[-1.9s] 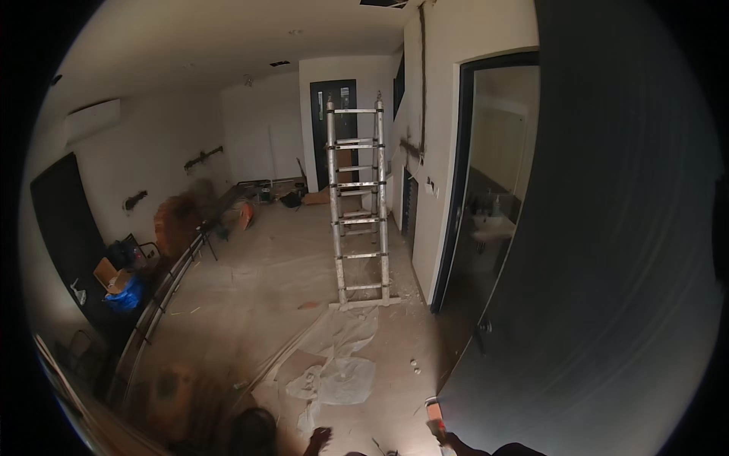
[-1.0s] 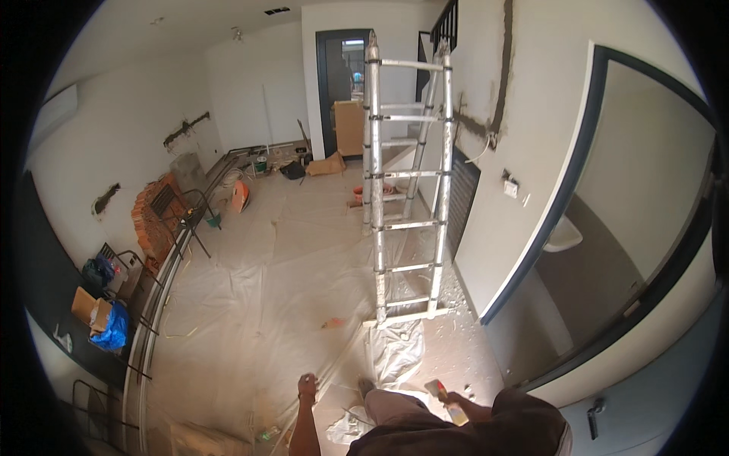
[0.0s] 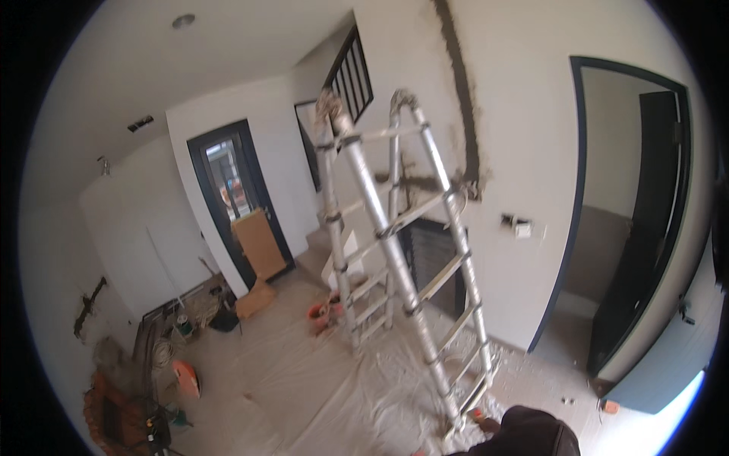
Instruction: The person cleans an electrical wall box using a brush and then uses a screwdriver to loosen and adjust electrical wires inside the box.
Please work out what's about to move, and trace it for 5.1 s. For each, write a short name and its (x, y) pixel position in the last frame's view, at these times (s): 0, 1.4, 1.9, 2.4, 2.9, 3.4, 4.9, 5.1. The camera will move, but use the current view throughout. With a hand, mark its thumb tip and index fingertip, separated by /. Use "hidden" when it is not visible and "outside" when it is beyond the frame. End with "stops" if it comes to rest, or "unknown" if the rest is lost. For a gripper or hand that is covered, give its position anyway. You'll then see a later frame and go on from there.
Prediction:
aluminium telescopic stepladder: (404, 256) (404, 256) (404, 256) (408, 275) (413, 265) (366, 269) (193, 299) (199, 297)
wide paintbrush with red-tipped handle: (483, 422) (391, 384) (454, 394) (469, 389) (471, 392) (454, 394) (375, 376) (379, 378)
small wooden paintbrush: hidden (403, 363) (478, 377) (492, 378) (492, 381) hidden hidden hidden
left hand: outside (330, 383)/(330, 385) (372, 355)/(369, 357) (373, 320)/(360, 312) (377, 323)/(366, 325) (331, 350)/(322, 355) (221, 395)/(214, 404) (227, 398)/(220, 407)
right hand: (455, 425)/(461, 426) (392, 372)/(398, 374) (461, 381)/(465, 391) (477, 379)/(479, 390) (481, 382)/(477, 390) (459, 381)/(462, 391) (370, 360)/(380, 363) (374, 362)/(385, 364)

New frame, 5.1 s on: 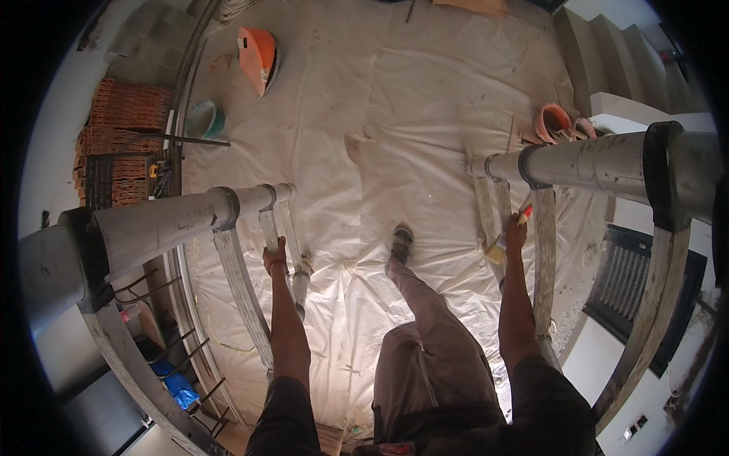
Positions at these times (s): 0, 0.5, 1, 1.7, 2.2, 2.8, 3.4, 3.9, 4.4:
wide paintbrush with red-tipped handle: (509, 235) (499, 237) (385, 321) (462, 423) hidden hidden (529, 411) (563, 423) (614, 425)
left hand: (285, 237)/(274, 249) (291, 242)/(279, 253) (365, 284)/(357, 288) (385, 398)/(389, 386) (344, 401)/(350, 388) (406, 401)/(405, 385) (401, 365)/(396, 357) (530, 337)/(526, 332) (604, 355)/(600, 352)
right hand: (514, 214)/(519, 215) (503, 214)/(514, 217) (374, 316)/(378, 310) (450, 435)/(453, 419) unknown

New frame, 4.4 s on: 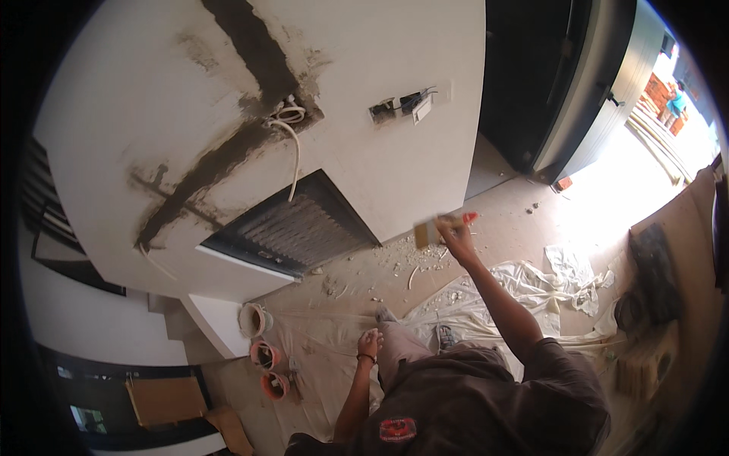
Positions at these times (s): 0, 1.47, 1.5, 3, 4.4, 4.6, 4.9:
wide paintbrush with red-tipped handle: (441, 229) (388, 129) (393, 127) (396, 115) (393, 122) stops
left hand: (376, 331)/(378, 331) (172, 110)/(176, 102) (171, 107)/(174, 99) unknown
right hand: (440, 223)/(440, 217) (386, 132)/(386, 120) (387, 131)/(387, 118) (395, 120)/(386, 111) (395, 127)/(385, 111) stops

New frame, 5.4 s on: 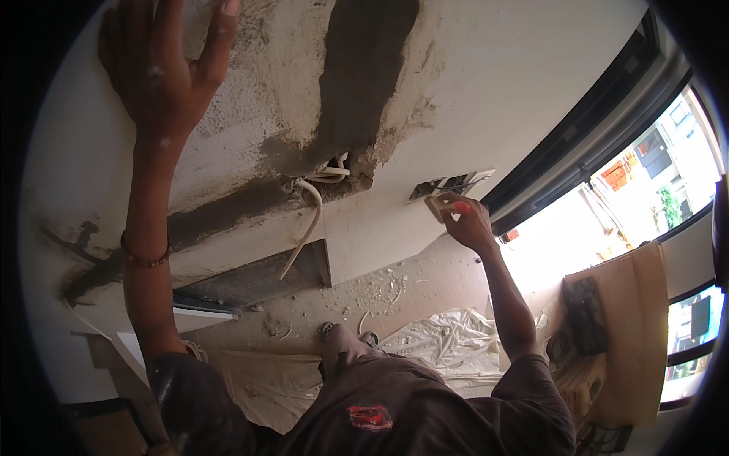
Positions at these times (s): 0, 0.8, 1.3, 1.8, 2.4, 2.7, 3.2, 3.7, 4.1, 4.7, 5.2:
wide paintbrush with red-tipped handle: (447, 207) (446, 209) (442, 206) (437, 200) (437, 205) (438, 201) (441, 199) (436, 202) (459, 252) (403, 448) (435, 369)
left hand: outside (220, 4)/outside (216, 2)/outside (200, 7)/outside (209, 4)/outside (209, 5)/outside (214, 3)/outside (204, 8)/outside (207, 10)/outside (171, 18)/outside (258, 195)/(250, 127)
right hand: (448, 211)/(441, 198) (448, 204)/(445, 197) (445, 204)/(441, 197) (439, 205)/(435, 198) (439, 204)/(436, 196) (439, 204)/(436, 196) (441, 202)/(438, 195) (436, 210)/(435, 210) (456, 254)/(459, 255) (399, 449)/(405, 452) (432, 365)/(437, 363)

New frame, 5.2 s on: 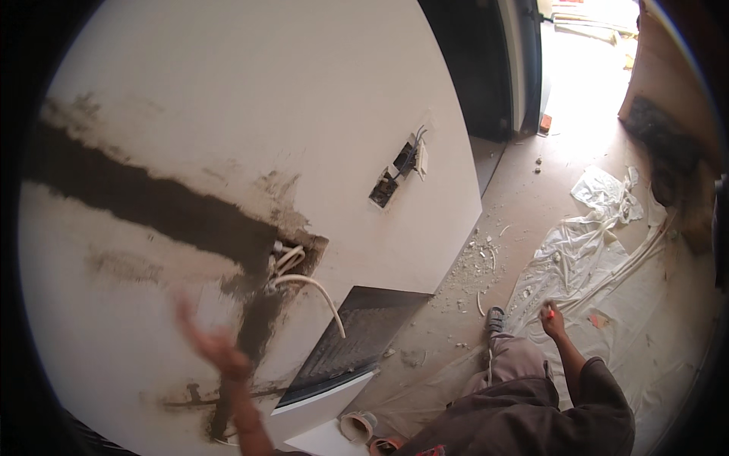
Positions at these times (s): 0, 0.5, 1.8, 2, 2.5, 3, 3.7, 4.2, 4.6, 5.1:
wide paintbrush with red-tipped handle: (549, 312) (568, 368) (597, 272) (591, 255) (589, 254) (599, 255) (590, 235) (556, 224) (418, 202) (414, 191)
small wooden paintbrush: hidden hidden hidden hidden hidden hidden hidden hidden (392, 191) (477, 241)
blue and black electrical wires: (408, 154) (408, 154) (401, 155) (410, 193) (416, 188) (414, 191) (402, 212) (380, 210) stops
left hand: (229, 332)/(198, 306) (459, 406)/(453, 394) (382, 178)/(389, 177) (379, 192)/(387, 188) (383, 193)/(384, 191) (374, 187)/(374, 185) (386, 202)/(392, 199) (378, 229)/(387, 235) (377, 227)/(383, 231) (382, 226)/(386, 222)
right hand: (543, 312)/(548, 305) (561, 366)/(565, 359) (591, 271)/(591, 270) (584, 255)/(585, 252) (581, 253)/(581, 250) (590, 256)/(590, 252) (583, 237)/(583, 234) (549, 226)/(549, 221) (419, 204)/(406, 189) (413, 191)/(412, 186)

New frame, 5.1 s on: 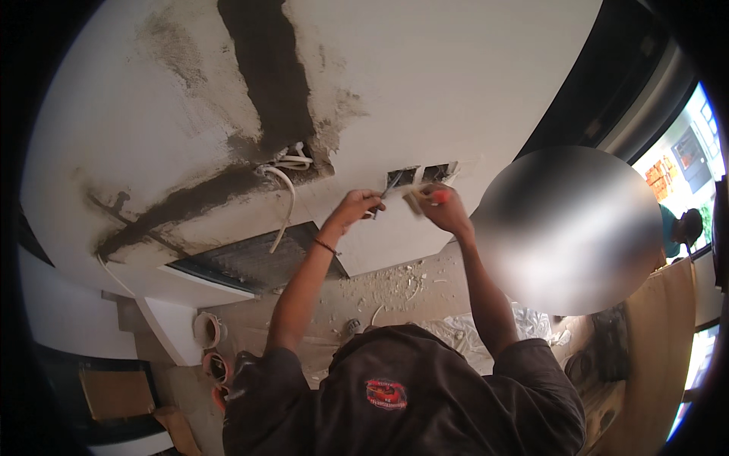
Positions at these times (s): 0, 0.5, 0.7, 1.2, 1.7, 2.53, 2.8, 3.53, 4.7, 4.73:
wide paintbrush with red-tipped handle: (426, 199) (417, 307) (382, 314) (323, 308) (385, 318) (354, 428) (290, 427) (226, 398) (253, 338) (252, 336)
small wooden paintbrush: (430, 272) (438, 330) (440, 347) hidden hidden hidden hidden hidden hidden hidden
blue and black electrical wires: (388, 189) (443, 186) (443, 186) (443, 186) (443, 186) (443, 186) (443, 186) hidden hidden hidden
left hand: (380, 199)/(384, 199) (396, 322)/(402, 303) (365, 327)/(369, 312) (321, 318)/(312, 314) (391, 324)/(389, 322) (448, 375)/(435, 374) (519, 366)/(510, 360) outside/(485, 449) outside/(367, 451) outside/(359, 447)
right hand: (426, 199)/(427, 195) (415, 312)/(413, 306) (427, 349)/(430, 349) (390, 380)/(391, 376) (400, 401)/(406, 402) (358, 450)/(360, 439) (278, 444)/(285, 438) (210, 402)/(209, 399) (240, 341)/(242, 337) (240, 340)/(241, 337)

